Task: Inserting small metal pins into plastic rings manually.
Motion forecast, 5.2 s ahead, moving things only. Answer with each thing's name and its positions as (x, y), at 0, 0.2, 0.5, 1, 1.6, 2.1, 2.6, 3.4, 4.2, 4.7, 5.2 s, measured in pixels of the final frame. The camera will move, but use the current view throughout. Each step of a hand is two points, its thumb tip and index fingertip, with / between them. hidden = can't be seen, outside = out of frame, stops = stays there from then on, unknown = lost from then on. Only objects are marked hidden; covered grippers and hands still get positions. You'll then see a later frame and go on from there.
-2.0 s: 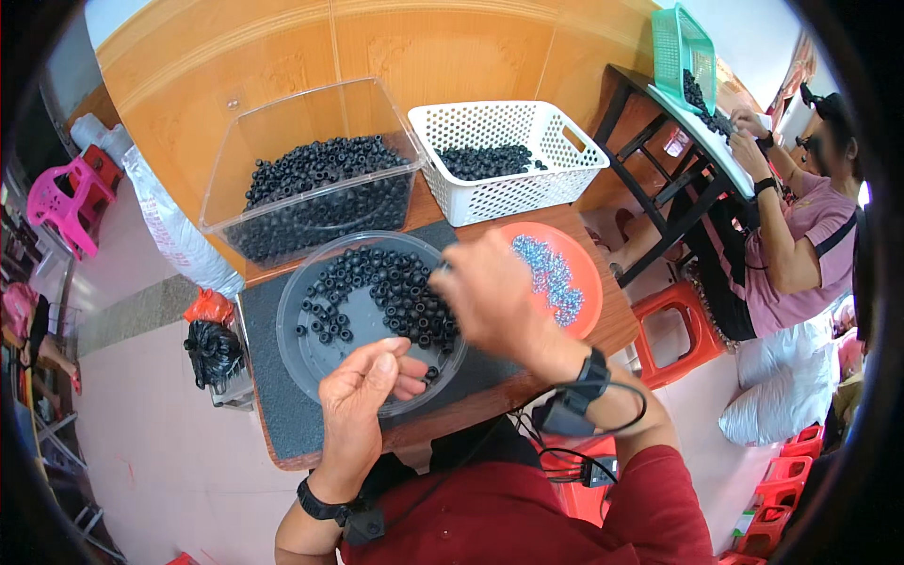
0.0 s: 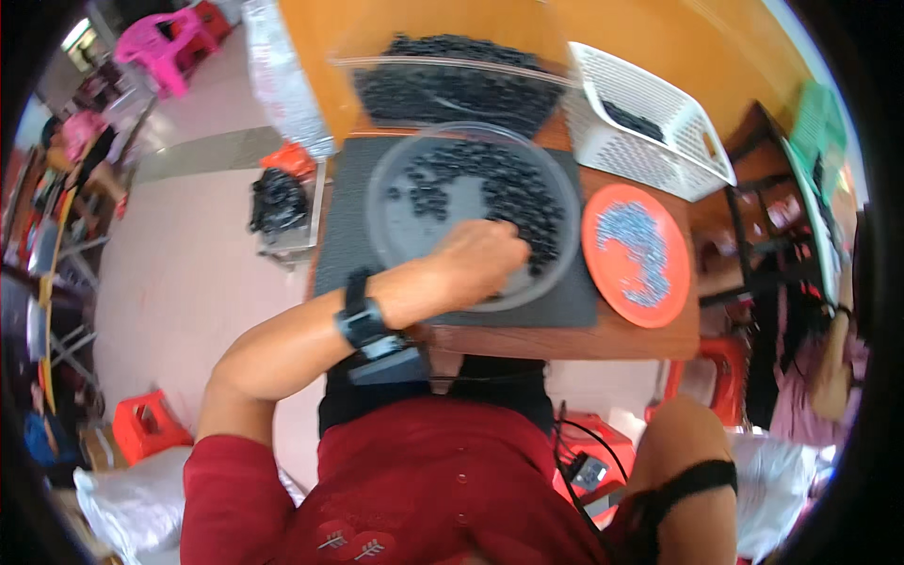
black plastic ring: hidden hidden (471, 242) (455, 246) (463, 247) (459, 242) (456, 245) (457, 245) (458, 245) (477, 253) (479, 266)
small metal pin: hidden hidden hidden hidden hidden hidden hidden hidden hidden (527, 267) (489, 267)
left hand: (504, 275)/(502, 263) (473, 264)/(471, 254) (464, 236)/(474, 241) (445, 235)/(461, 236) (456, 239)/(466, 233) (458, 239)/(464, 233) (455, 240)/(458, 235) (453, 241)/(462, 237) (454, 242)/(463, 238) (476, 254)/(482, 241) (479, 282)/(481, 254)

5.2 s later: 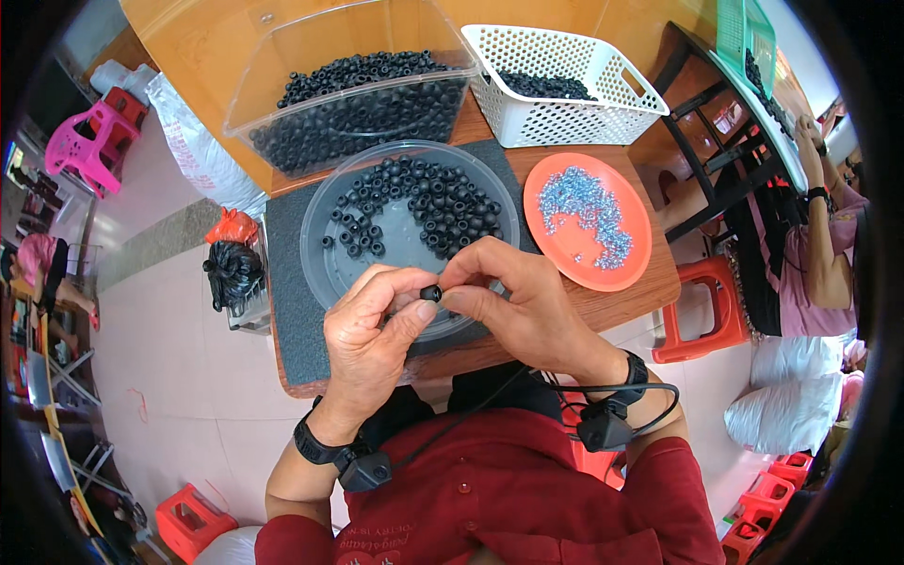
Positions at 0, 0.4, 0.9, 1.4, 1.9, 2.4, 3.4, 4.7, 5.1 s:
black plastic ring: (431, 294) (429, 294) (430, 294) (416, 285) (382, 279) (379, 276) (403, 276) (431, 294) (433, 298)
left hand: (435, 310)/(429, 281) (432, 307)/(429, 281) (434, 307)/(429, 282) (423, 298)/(418, 274) (384, 284)/(382, 265) (380, 279)/(379, 261) (409, 286)/(402, 262) (430, 302)/(430, 283) (425, 300)/(435, 285)
right hand: (455, 298)/(454, 283) (448, 294)/(448, 281) (451, 293)/(446, 285) (430, 276)/(435, 290) (457, 300)/(455, 294) (457, 300)/(448, 293) (430, 297)/(428, 288) (447, 295)/(448, 281) (449, 298)/(449, 285)

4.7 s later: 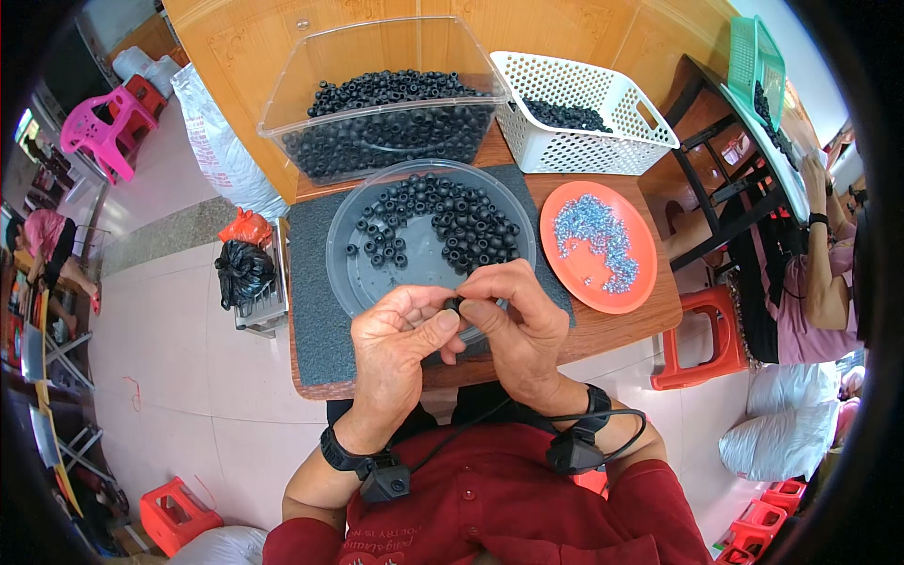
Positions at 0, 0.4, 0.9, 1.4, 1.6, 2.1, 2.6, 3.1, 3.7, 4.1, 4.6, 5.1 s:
black plastic ring: (453, 305) (455, 308) (461, 318) (463, 322) (465, 322) (467, 329) (465, 321) (461, 316) (469, 309) (467, 311) (497, 267) (585, 109)
left hand: (452, 312)/(453, 294) (448, 310)/(456, 297) (449, 321)/(458, 305) (466, 335)/(464, 311) (470, 336)/(464, 312) (465, 336)/(467, 316) (463, 324)/(462, 307) (452, 320)/(455, 313) (450, 309)/(466, 315) (457, 311)/(474, 320) (390, 267)/(401, 261) (415, 332)/(391, 323)
right hand: (468, 307)/(471, 293) (470, 309)/(471, 297) (469, 323)/(472, 307) (479, 325)/(481, 310) (482, 325)/(486, 311) (483, 326)/(486, 315) (480, 321)/(481, 311) (470, 342)/(480, 305) (465, 327)/(481, 286) (468, 338)/(475, 295) (491, 278)/(504, 254) (580, 114)/(586, 108)

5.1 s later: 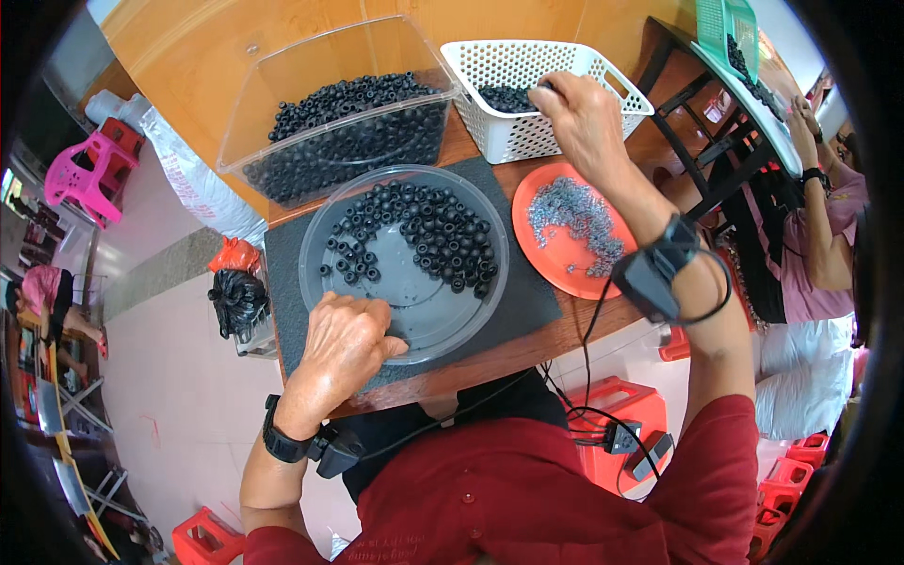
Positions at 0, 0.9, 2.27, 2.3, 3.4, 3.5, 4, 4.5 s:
black plastic ring: (394, 325) (420, 309) stops
left hand: (398, 343)/(372, 338) (414, 307)/(414, 290) (407, 304)/(405, 300) stops
right hand: (538, 94)/(544, 87) (471, 291)/(470, 269) (586, 250)/(583, 240) (585, 252)/(582, 242) (561, 263)/(560, 252) (559, 261)/(559, 255) (598, 240)/(598, 235) (597, 268)/(595, 257)

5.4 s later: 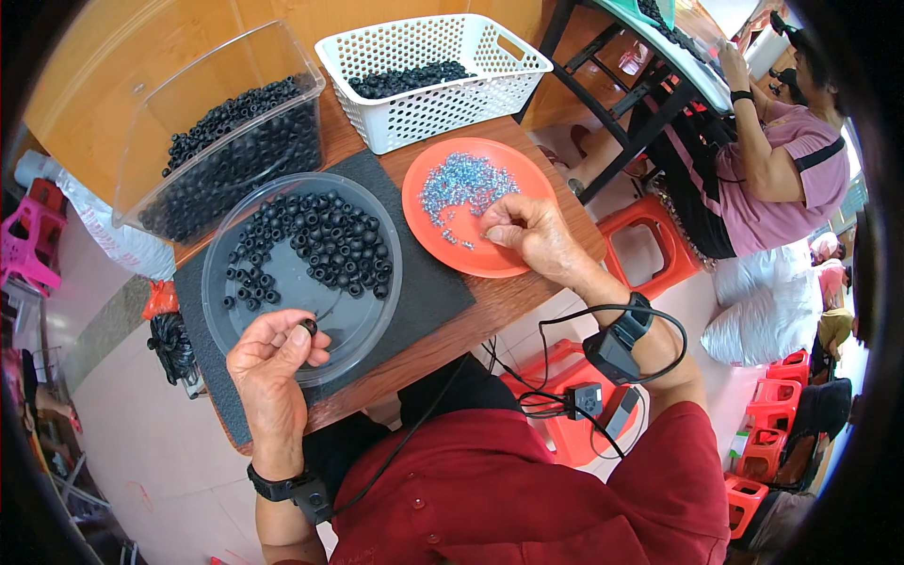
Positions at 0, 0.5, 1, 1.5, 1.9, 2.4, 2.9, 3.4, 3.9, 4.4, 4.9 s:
black plastic ring: (308, 326) (316, 319) (320, 326) (318, 328) (321, 333) (297, 332) (274, 328) (273, 328) (265, 327) (283, 328) (299, 329)
small metal pin: hidden (416, 266) (324, 327) (322, 326) hidden hidden hidden hidden hidden hidden hidden
left hand: (300, 322)/(305, 317) (307, 319)/(314, 307) (316, 332)/(316, 310) (322, 339)/(313, 316) (327, 343)/(320, 323) (301, 339)/(293, 319) (274, 331)/(271, 314) (269, 331)/(270, 317) (266, 332)/(260, 316) (280, 334)/(278, 315) (302, 338)/(297, 316)
right hand: (488, 234)/(487, 230) (421, 274)/(415, 257) (340, 335)/(333, 319) (340, 331)/(337, 321) (335, 332)/(338, 321) (321, 312)/(332, 308) (310, 292)/(309, 281) (313, 299)/(304, 291) (285, 339)/(279, 328) (320, 323)/(305, 307) (313, 332)/(305, 311)

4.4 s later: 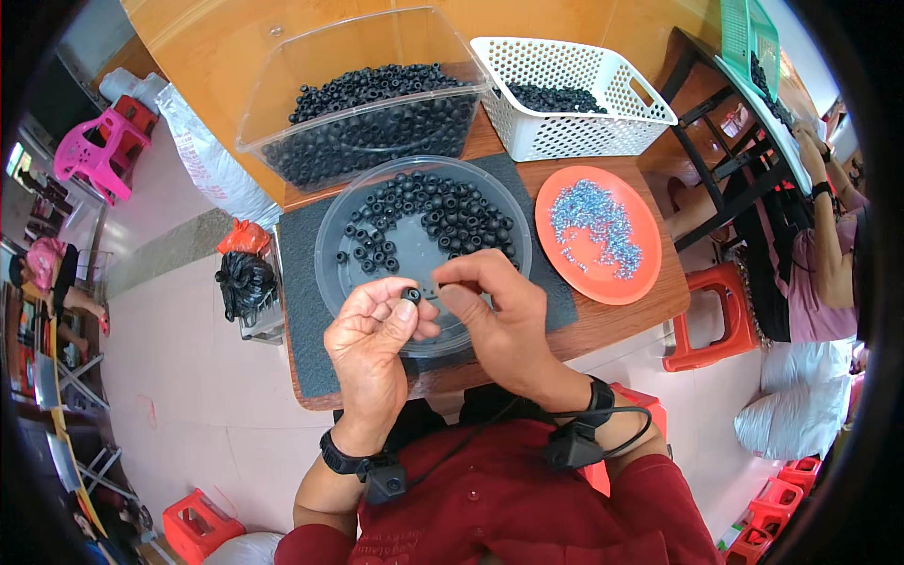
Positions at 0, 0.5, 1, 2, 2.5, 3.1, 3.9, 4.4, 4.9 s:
black plastic ring: (411, 295) (428, 300) (432, 303) (446, 309) (450, 308) (451, 302) (456, 308) (587, 100) hidden
left hand: (408, 300)/(408, 282) (429, 309)/(427, 288) (428, 309)/(429, 288) (437, 309)/(446, 295) (444, 309)/(454, 299) (438, 295)/(448, 295) (447, 303)/(467, 315) (363, 279)/(373, 273) (393, 296)/(391, 283)
right hand: (448, 300)/(442, 281) (441, 306)/(442, 285) (453, 307)/(451, 291) (461, 306)/(458, 295) (459, 311)/(458, 298) (447, 326)/(451, 288) (466, 335)/(467, 301) (578, 106)/(579, 101) (529, 134)/(523, 115)

